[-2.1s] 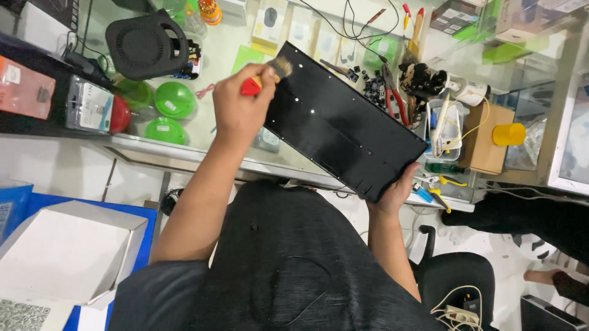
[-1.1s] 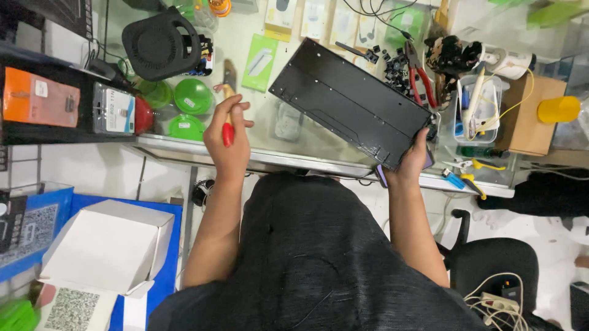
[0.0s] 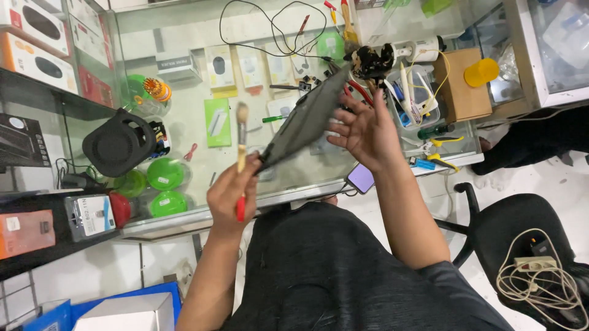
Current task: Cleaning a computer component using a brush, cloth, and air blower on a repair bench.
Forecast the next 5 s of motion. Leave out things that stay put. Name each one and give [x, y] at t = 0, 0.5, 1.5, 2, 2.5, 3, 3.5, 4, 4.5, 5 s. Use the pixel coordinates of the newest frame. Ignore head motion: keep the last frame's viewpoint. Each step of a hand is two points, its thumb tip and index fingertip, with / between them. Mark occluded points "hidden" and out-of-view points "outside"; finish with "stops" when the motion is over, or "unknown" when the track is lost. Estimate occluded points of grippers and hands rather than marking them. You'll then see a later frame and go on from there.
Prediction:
black keyboard back panel: [306, 120] [317, 94] [302, 133] [312, 139] [329, 125] [331, 108] [332, 97] [309, 111] [307, 136] [311, 134]
paintbrush with red-tipped wooden handle: [242, 158] [274, 181] [294, 127] [281, 109] [265, 79] [284, 131] [291, 172] [292, 131] [265, 69] [266, 81]
left hand: [254, 176]/[260, 161] [285, 210]/[286, 188] [292, 120]/[306, 120] [276, 103]/[294, 101] [271, 83]/[274, 68] [291, 130]/[293, 142] [293, 158]/[279, 182] [293, 125]/[305, 130] [270, 64]/[279, 57] [267, 73]/[281, 71]
right hand: [381, 92]/[339, 98] [361, 102]/[355, 94] [352, 133]/[339, 125] [363, 140]/[349, 132] [375, 123]/[363, 113] [373, 100]/[363, 90] [371, 91]/[364, 82] [353, 102]/[345, 92] [343, 130]/[330, 125] [346, 132]/[335, 126]

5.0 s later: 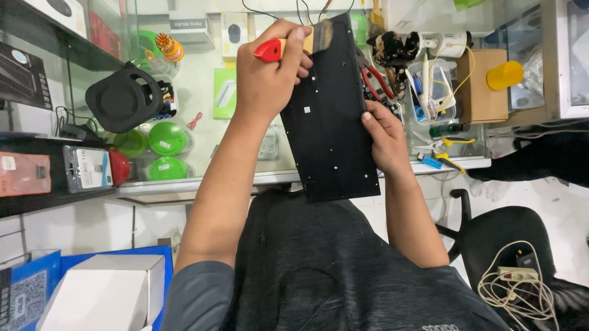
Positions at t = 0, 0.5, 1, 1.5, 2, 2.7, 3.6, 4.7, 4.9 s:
black keyboard back panel: [327, 112] [335, 111] [351, 92] [264, 118] [275, 139] [277, 132] [280, 137] stops
paintbrush with red-tipped wooden handle: [294, 44] [281, 58] [253, 89] [183, 150] [203, 147] [209, 137] [200, 140] stops
black and tan patterned cloth: [396, 48] [396, 48] [396, 48] [396, 48] [396, 48] [383, 52] [285, 131] [325, 128] [322, 128]
left hand: [300, 33]/[313, 35] [280, 45]/[291, 57] [245, 86]/[258, 82] [169, 157]/[180, 146] [204, 152]/[207, 145] [225, 163]/[217, 142] [267, 148]/[267, 128] [333, 141]/[337, 121] [326, 141]/[336, 123]
right hand: [365, 114]/[354, 106] [374, 114]/[364, 107] [391, 92]/[384, 84] [298, 137]/[288, 129] [273, 166]/[264, 158] [384, 51]/[387, 42] [330, 146]/[324, 133] [339, 152]/[362, 123] [339, 136]/[358, 119]

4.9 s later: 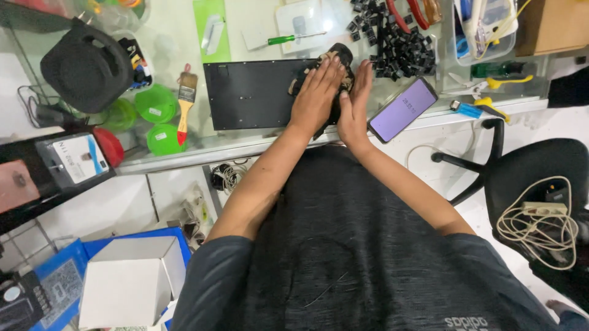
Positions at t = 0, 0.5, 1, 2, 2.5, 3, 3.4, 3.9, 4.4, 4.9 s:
black keyboard back panel: [274, 94] [271, 95] [277, 97] [276, 100] [281, 98] [270, 99] [264, 103] [265, 100] [256, 76] [261, 94]
black and tan patterned cloth: [323, 85] [320, 86] [318, 92] [297, 96] [213, 106] [302, 106] [304, 107] [305, 121] [242, 104] [276, 118]
left hand: [331, 90]/[343, 67] [331, 93]/[342, 69] [332, 91]/[341, 71] [323, 111]/[325, 84] [234, 106]/[219, 85] [326, 117]/[331, 91] [331, 116]/[333, 87] [327, 140]/[333, 116] [270, 107]/[251, 86] [305, 127]/[305, 102]
right hand: [345, 90]/[370, 65] [352, 113]/[377, 83] [355, 87]/[375, 63] [345, 91]/[358, 61] [342, 89]/[350, 64] [360, 41]/[327, 39] [331, 48]/[303, 58] [324, 53]/[303, 57] [317, 63]/[303, 64] [315, 74]/[306, 52]

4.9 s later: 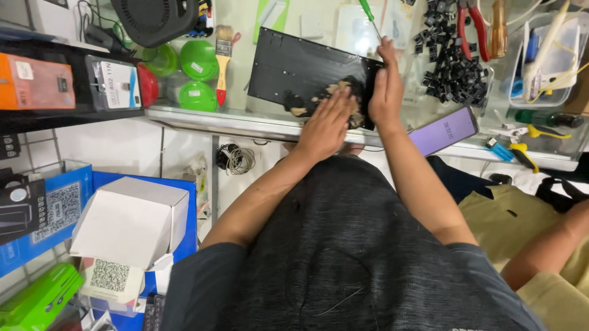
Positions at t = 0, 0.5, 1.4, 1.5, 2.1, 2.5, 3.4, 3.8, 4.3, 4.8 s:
black and tan patterned cloth: [328, 103] [278, 73] [266, 49] [308, 61] [268, 54] [384, 83] [345, 91] [379, 74] [381, 78] [371, 96]
left hand: [347, 122]/[354, 98] [297, 84]/[288, 54] [296, 53]/[269, 26] [331, 82]/[319, 48] [281, 53]/[274, 31] [374, 98]/[375, 61] [334, 78]/[309, 66] [378, 101]/[385, 75] [375, 95]/[389, 75] [364, 114]/[377, 89]
right hand: [382, 70]/[377, 47] [372, 89]/[385, 51] [370, 85]/[386, 49] [375, 86]/[387, 49] [395, 81]/[389, 51] [406, 74]/[388, 76] [383, 112]/[393, 89] [352, 143]/[358, 122] [352, 143]/[359, 124] [356, 139]/[363, 118]

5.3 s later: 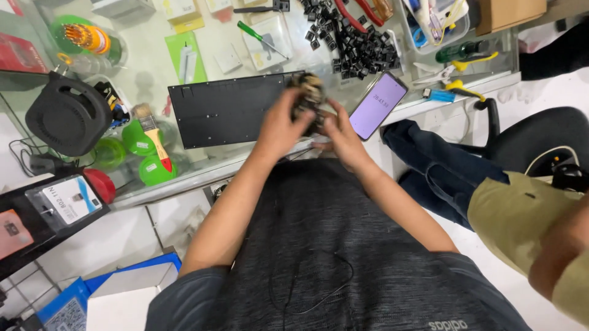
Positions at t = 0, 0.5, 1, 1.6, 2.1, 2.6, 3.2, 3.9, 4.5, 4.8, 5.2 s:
black keyboard back panel: [239, 110] [242, 111] [243, 110] [247, 107] [247, 90] [219, 79] [266, 112] [272, 111] [279, 106] [274, 99] [278, 101]
black and tan patterned cloth: [308, 101] [361, 115] [336, 95] [318, 74] [308, 80] [324, 120] [279, 127] [265, 91] [270, 138] [261, 110] [256, 92]
left hand: [307, 113]/[301, 89] [275, 148]/[272, 96] [262, 145]/[263, 85] [251, 142]/[256, 89] [235, 106]/[244, 89] [174, 55]/[180, 70] [222, 105]/[234, 105] [233, 91]/[246, 94] [237, 100]/[242, 95] [239, 111]/[246, 84] [268, 140]/[260, 92]
right hand: [321, 119]/[327, 101] [366, 119]/[365, 100] [329, 107]/[330, 81] [313, 94]/[298, 68] [303, 95]/[291, 71] [334, 119]/[330, 100] [292, 149]/[271, 140] [273, 110]/[253, 87] [279, 157]/[255, 143] [269, 133]/[242, 111] [268, 114]/[244, 81]

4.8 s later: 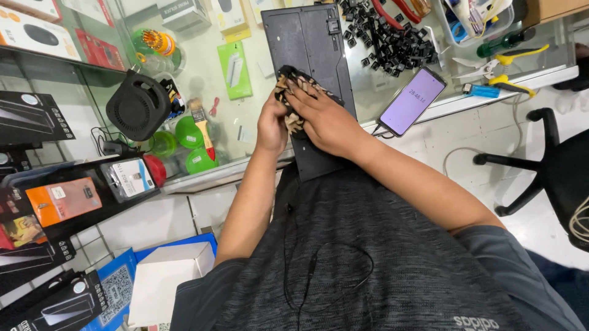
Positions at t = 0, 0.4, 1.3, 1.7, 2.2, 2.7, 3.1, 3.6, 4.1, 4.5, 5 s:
black keyboard back panel: [311, 90] [315, 91] [295, 88] [314, 89] [281, 83] [259, 68] [268, 66] [312, 79] [331, 72] [375, 34] [361, 38]
black and tan patterned cloth: [299, 97] [296, 78] [328, 114] [332, 112] [332, 120] [313, 138] [340, 94] [305, 69] [324, 117] [333, 106] [321, 124]
left hand: [279, 101]/[286, 78] [304, 129]/[298, 84] [285, 114]/[277, 90] [300, 118]/[288, 89] [268, 109]/[250, 89] [258, 97]/[231, 81] [271, 104]/[244, 83] [295, 108]/[285, 86] [275, 102]/[273, 77] [331, 117]/[341, 97] [311, 128]/[317, 87]
right hand: [305, 118]/[282, 96] [306, 99]/[285, 67] [339, 128]/[320, 103] [330, 123]/[319, 90] [339, 143]/[320, 121] [321, 163]/[302, 151] [348, 114]/[330, 94] [320, 85]/[293, 52] [361, 67]/[352, 54] [385, 52]/[382, 49] [388, 34]/[393, 12]

